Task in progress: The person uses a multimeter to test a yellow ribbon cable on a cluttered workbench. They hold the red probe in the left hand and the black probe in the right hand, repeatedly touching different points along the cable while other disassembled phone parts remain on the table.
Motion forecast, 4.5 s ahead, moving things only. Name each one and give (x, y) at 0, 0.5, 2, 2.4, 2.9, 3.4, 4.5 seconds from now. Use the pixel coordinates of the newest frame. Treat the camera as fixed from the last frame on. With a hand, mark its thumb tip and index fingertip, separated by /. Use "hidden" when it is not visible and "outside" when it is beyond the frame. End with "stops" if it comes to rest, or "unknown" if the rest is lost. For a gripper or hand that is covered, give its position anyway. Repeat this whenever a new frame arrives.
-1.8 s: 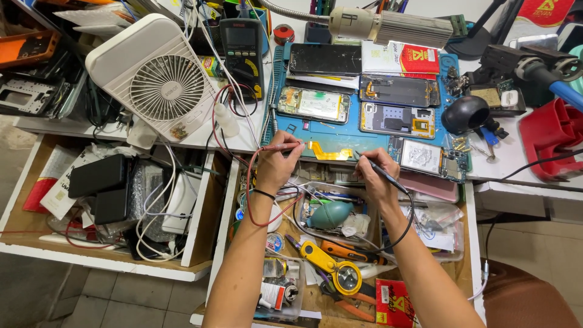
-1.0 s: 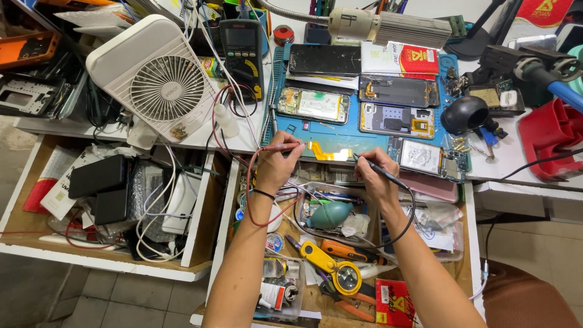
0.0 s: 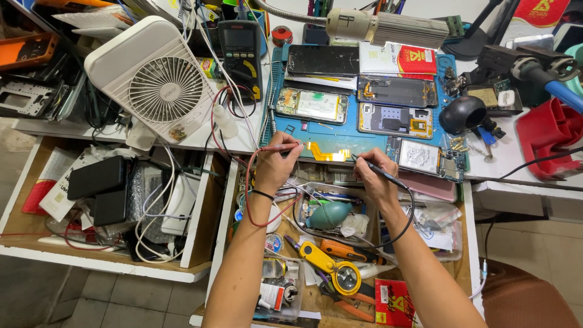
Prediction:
red multimeter probe: (280, 147) (279, 147) (281, 147) (281, 147) (281, 147) (280, 147) (291, 152)
black multimeter probe: (377, 169) (377, 171) (377, 176) (377, 177) (377, 176) (348, 178) (325, 171)
right hand: (357, 161)/(353, 161) (357, 163)/(354, 163) (360, 163)/(357, 162) (359, 164)/(356, 162) (358, 164)/(355, 162) (334, 159)/(328, 154) (317, 166)/(311, 160)

